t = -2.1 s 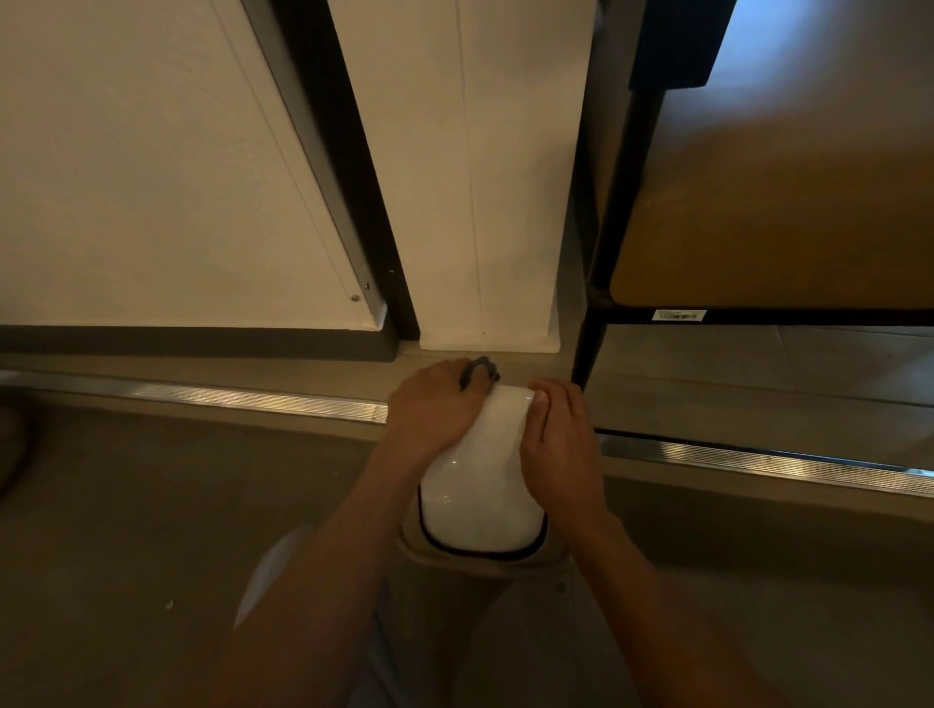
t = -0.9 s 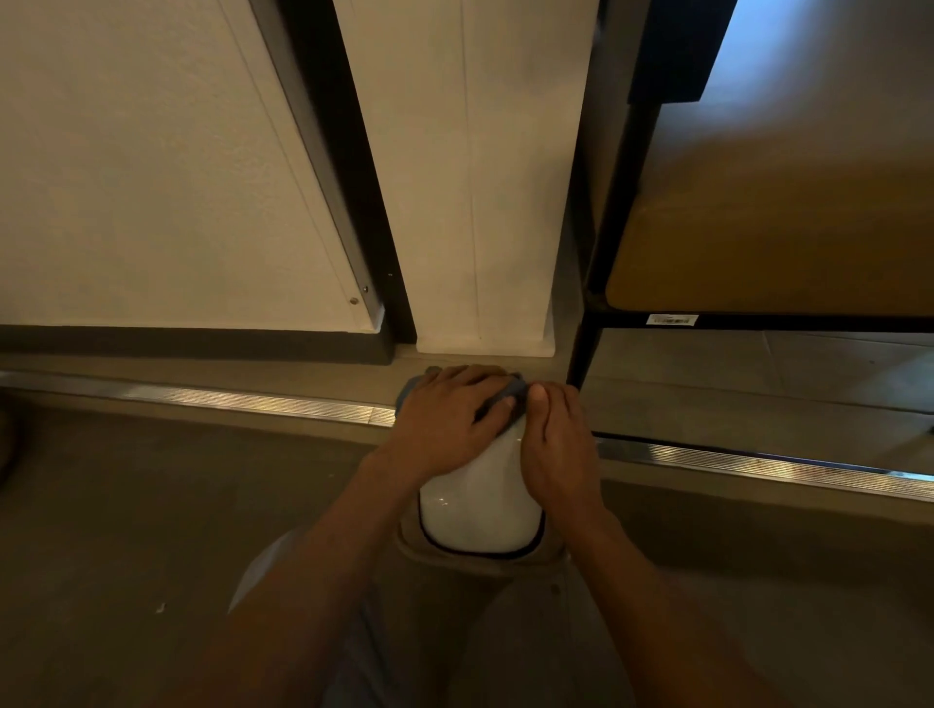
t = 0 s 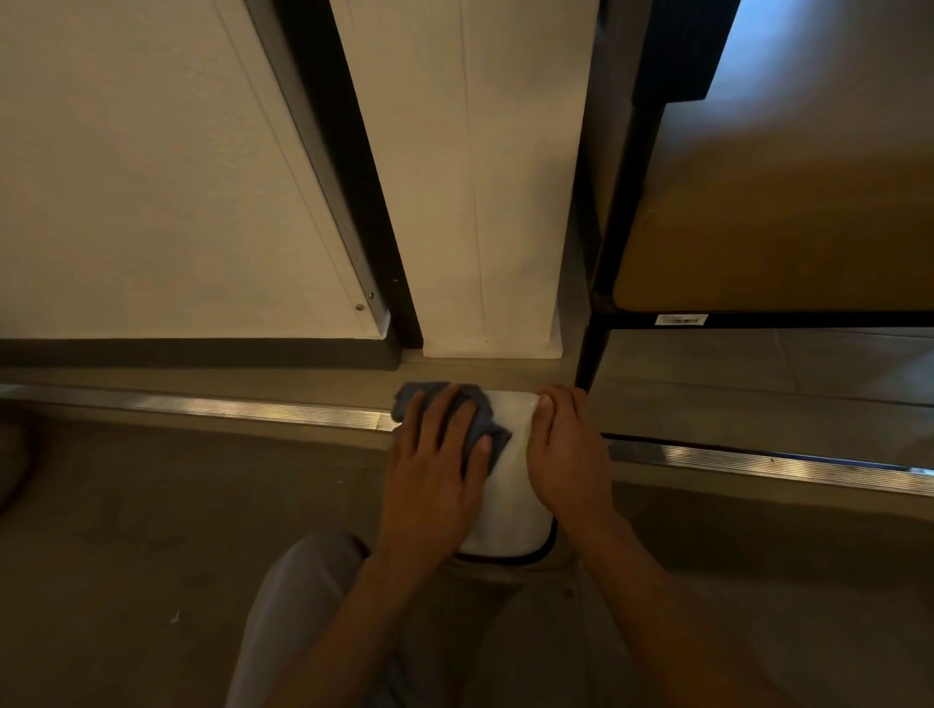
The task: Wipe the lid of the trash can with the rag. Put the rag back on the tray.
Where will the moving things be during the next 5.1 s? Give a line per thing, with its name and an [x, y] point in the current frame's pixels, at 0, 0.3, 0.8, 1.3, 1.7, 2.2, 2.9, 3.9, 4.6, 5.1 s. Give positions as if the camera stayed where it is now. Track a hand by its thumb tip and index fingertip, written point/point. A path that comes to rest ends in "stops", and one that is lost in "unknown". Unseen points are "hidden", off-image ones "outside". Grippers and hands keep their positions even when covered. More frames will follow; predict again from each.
blue-gray rag: [454, 413] [466, 380] [455, 484] [449, 496] [443, 489] [519, 303] hidden hidden hidden hidden
left hand: [485, 441]/[471, 401] [467, 375]/[464, 380] [436, 438]/[449, 419] [440, 436]/[439, 413] [420, 443]/[424, 423] [465, 275]/[456, 241] unknown
right hand: [546, 401]/[537, 405] [550, 399]/[538, 402] [550, 399]/[542, 398] [545, 400]/[539, 397] [468, 471]/[467, 404] [559, 314]/[537, 252] unknown

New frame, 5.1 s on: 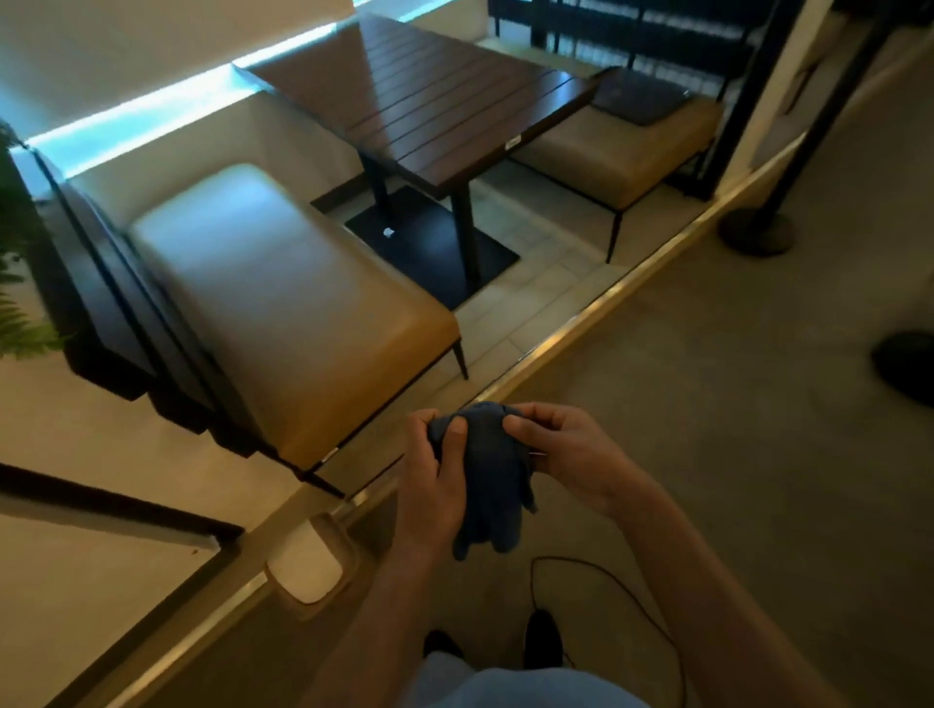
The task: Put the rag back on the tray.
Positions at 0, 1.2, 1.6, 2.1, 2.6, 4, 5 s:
blue-gray rag: [492, 474] [687, 189] [745, 148] [816, 86] [815, 54] outside [653, 87]
left hand: [460, 420]/[457, 424] [673, 164]/[667, 168] [730, 115]/[720, 122] [797, 57]/[785, 61] [795, 28]/[785, 34] outside [633, 76]/[629, 84]
right hand: [508, 421]/[493, 416] [721, 180]/[713, 170] [784, 145]/[777, 136] [850, 79]/[846, 70] [840, 40]/[834, 37] outside [651, 78]/[646, 82]

